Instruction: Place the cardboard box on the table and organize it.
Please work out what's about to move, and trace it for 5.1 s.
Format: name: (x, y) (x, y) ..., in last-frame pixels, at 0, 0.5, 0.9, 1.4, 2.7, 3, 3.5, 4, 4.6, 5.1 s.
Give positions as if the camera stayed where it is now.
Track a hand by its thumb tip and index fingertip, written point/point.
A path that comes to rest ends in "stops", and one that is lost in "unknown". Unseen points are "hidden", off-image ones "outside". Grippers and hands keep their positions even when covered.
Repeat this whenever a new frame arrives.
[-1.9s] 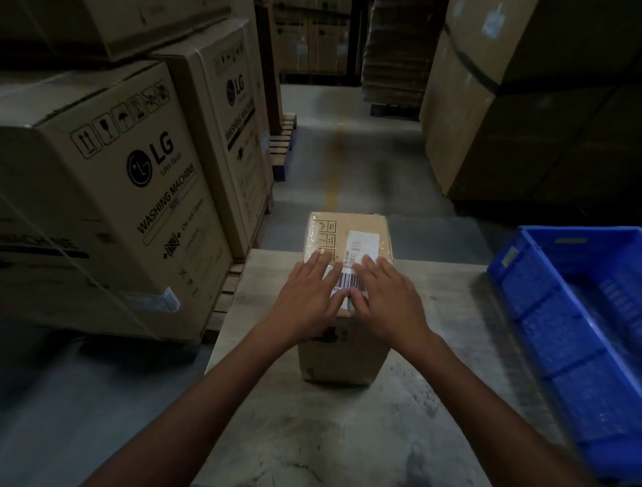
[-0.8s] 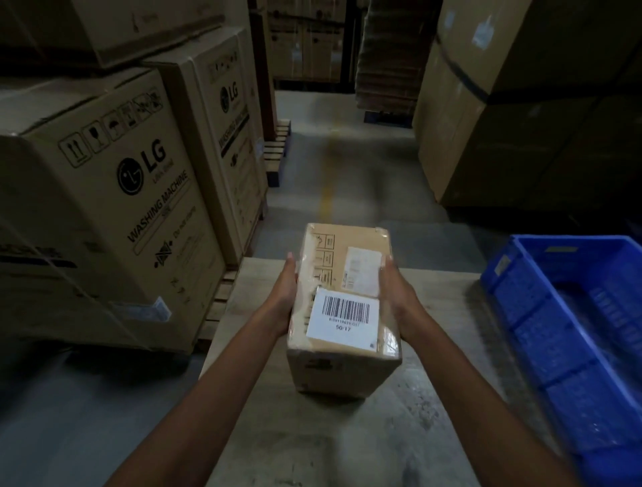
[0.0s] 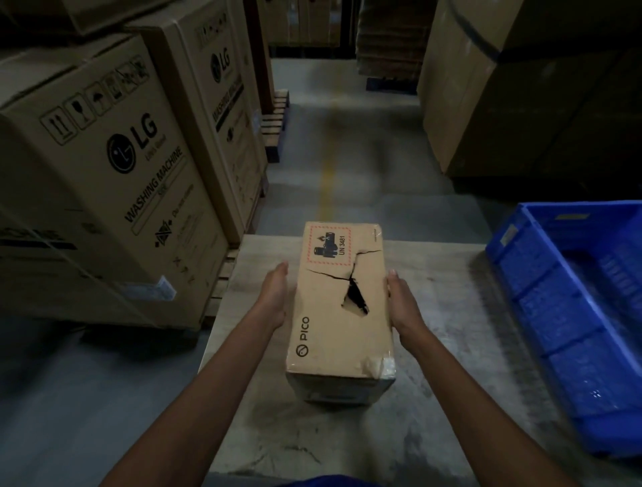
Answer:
torn cardboard box with white shipping labels: (342, 311) (345, 280) (352, 271) (350, 268) (355, 271) (347, 268) (354, 259) (450, 203) outside outside
left hand: (288, 262)/(295, 273) (275, 210)/(313, 225) (299, 248)/(320, 249) (331, 265)/(332, 265) (333, 245)/(318, 224) (322, 234)/(320, 214) (297, 220)/(293, 217) (415, 135)/(417, 130) outside outside
right hand: (393, 267)/(366, 285) (423, 222)/(384, 237) (410, 252)/(383, 259) (364, 269)/(366, 268) (354, 223)/(365, 217) (343, 239)/(363, 222) (397, 226)/(418, 217) (558, 172)/(566, 163) outside outside

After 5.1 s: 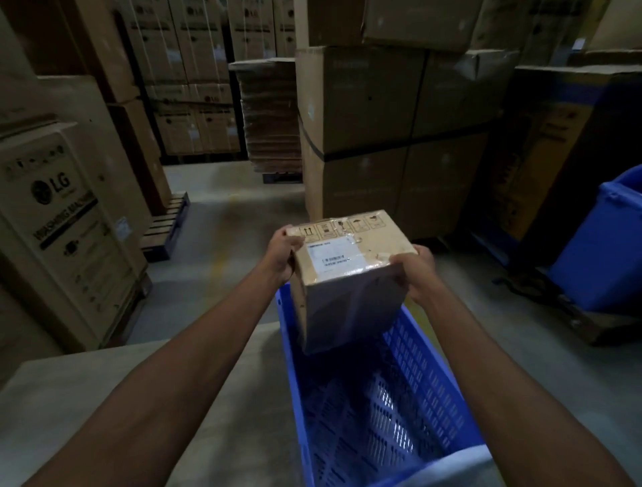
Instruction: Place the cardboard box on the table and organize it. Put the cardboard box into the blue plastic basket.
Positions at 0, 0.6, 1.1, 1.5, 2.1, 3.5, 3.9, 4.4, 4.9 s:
torn cardboard box with white shipping labels: (350, 278) (339, 299) (335, 293) stops
left hand: (305, 241)/(306, 233) (307, 258)/(298, 258) (416, 321)/(415, 305) outside outside outside outside outside outside
right hand: (389, 262)/(394, 249) (378, 274)/(397, 266) (459, 355)/(461, 352) outside unknown

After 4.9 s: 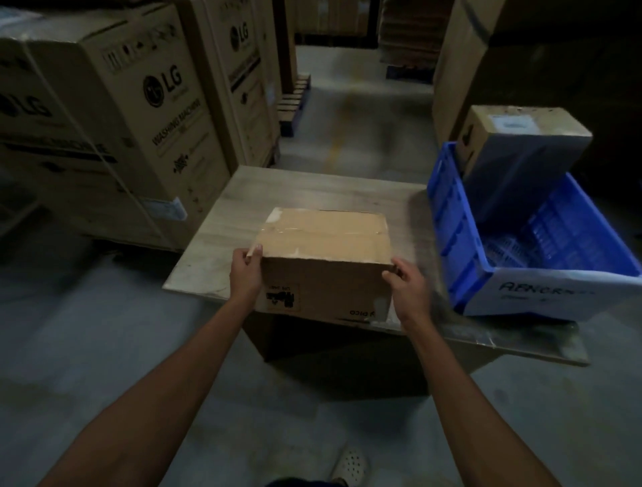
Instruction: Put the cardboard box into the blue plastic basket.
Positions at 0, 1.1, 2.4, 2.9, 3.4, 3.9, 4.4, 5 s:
torn PICO cardboard box with peeled patches: (324, 264) (287, 183) (292, 191) stops
left hand: (258, 246)/(257, 254) (259, 211)/(259, 196) (281, 190)/(281, 173) (309, 184)/(311, 170) (314, 189)/(319, 177) (313, 206)/(318, 200) (311, 220)/(318, 220) (274, 211)/(272, 202)
right hand: (386, 273)/(392, 256) (288, 226)/(296, 210) (279, 193)/(294, 178) (310, 188)/(323, 171) (314, 191)/(330, 179) (317, 204)/(329, 196) (317, 217)/(327, 218) (278, 206)/(289, 200)

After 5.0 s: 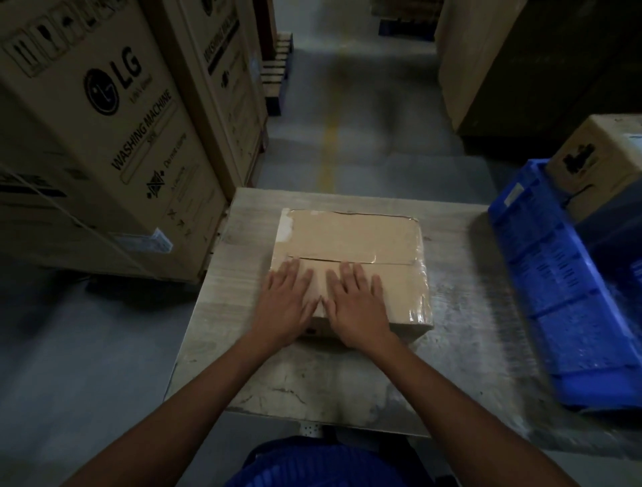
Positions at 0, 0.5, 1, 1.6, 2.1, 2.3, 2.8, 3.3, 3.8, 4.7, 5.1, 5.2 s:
torn PICO cardboard box with peeled patches: (349, 273) (349, 273) (346, 273) (351, 238) stops
left hand: (315, 295)/(305, 271) (315, 259)/(310, 231) (293, 208)/(284, 211) (279, 221)/(272, 211) (311, 228)/(309, 204) (309, 229)/(310, 212) (323, 205)/(325, 185) (342, 201)/(338, 191) (370, 221)/(372, 210) (373, 224)/(363, 237) (308, 195)/(283, 171) (303, 192)/(272, 173)
right hand: (325, 294)/(332, 271) (314, 273)/(321, 241) (391, 241)/(418, 230) (420, 234)/(438, 237) (314, 227)/(322, 205) (309, 226)/(317, 204) (324, 222)/(330, 192) (347, 212)/(347, 208) (375, 214)/(404, 185) (376, 230)/(371, 230) (392, 215)/(413, 195) (397, 207)/(417, 202)

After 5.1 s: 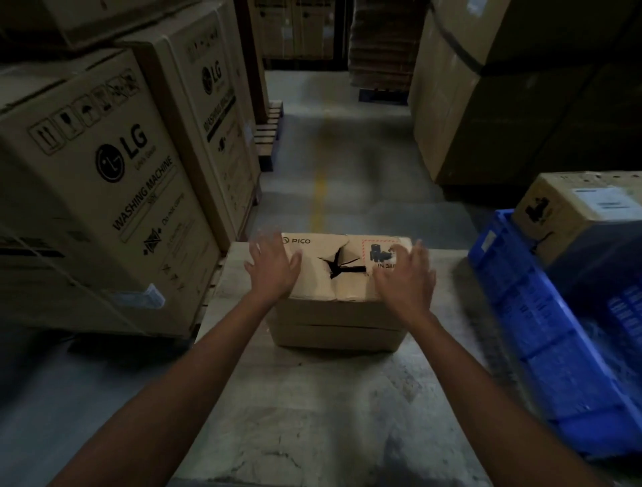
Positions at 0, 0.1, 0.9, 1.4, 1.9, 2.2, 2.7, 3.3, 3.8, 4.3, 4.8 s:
torn PICO cardboard box with peeled patches: (339, 289) (340, 290) (335, 298) (332, 310) (333, 309) (333, 309) (333, 310) (332, 312) (332, 312) (333, 314) (335, 318)
left hand: (298, 251)/(275, 229) (293, 248)/(265, 232) (279, 306)/(269, 293) (286, 331)/(281, 305) (297, 324)/(294, 312) (298, 322)/(297, 301) (304, 289)/(298, 266) (350, 288)/(346, 268) (356, 319)/(356, 300) (356, 333)/(360, 308) (294, 267)/(272, 268)
right hand: (377, 267)/(394, 247) (381, 260)/(399, 253) (389, 316)/(411, 315) (335, 335)/(345, 313) (305, 327)/(314, 312) (302, 326)/(311, 301) (302, 303)/(316, 270) (353, 292)/(367, 266) (365, 318)/(371, 297) (362, 334)/(370, 304) (370, 294)/(398, 281)

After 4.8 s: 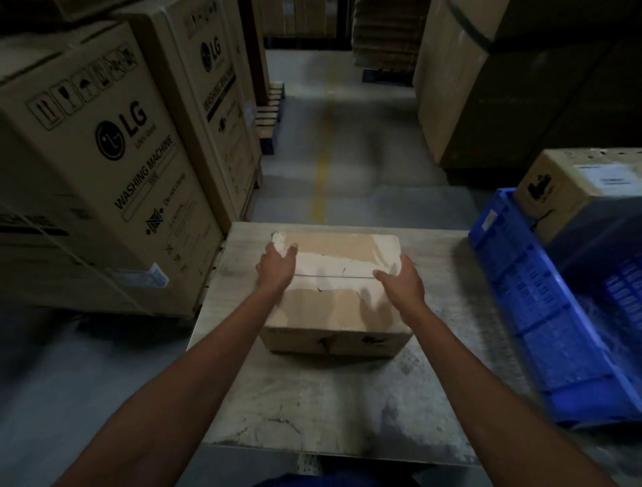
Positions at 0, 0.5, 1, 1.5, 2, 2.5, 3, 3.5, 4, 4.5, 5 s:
torn PICO cardboard box with peeled patches: (335, 293) (338, 262) (333, 278) (334, 277) (337, 277) (334, 276) (333, 274) (332, 276) (333, 278) (334, 279) (335, 271)
left hand: (295, 243)/(273, 245) (258, 225)/(265, 234) (267, 283)/(250, 268) (299, 280)/(295, 266) (297, 258)/(296, 242) (337, 250)/(335, 232) (334, 276)/(332, 268) (374, 285)/(375, 272) (359, 251)/(361, 238) (287, 232)/(265, 219) (276, 253)/(265, 257)
right hand: (369, 269)/(398, 258) (389, 257)/(413, 250) (387, 297)/(423, 267) (309, 306)/(310, 272) (303, 264)/(311, 243) (341, 253)/(353, 231) (340, 282)/(347, 271) (382, 283)/(387, 276) (369, 256)/(379, 240) (376, 251)/(413, 232) (396, 259)/(412, 265)

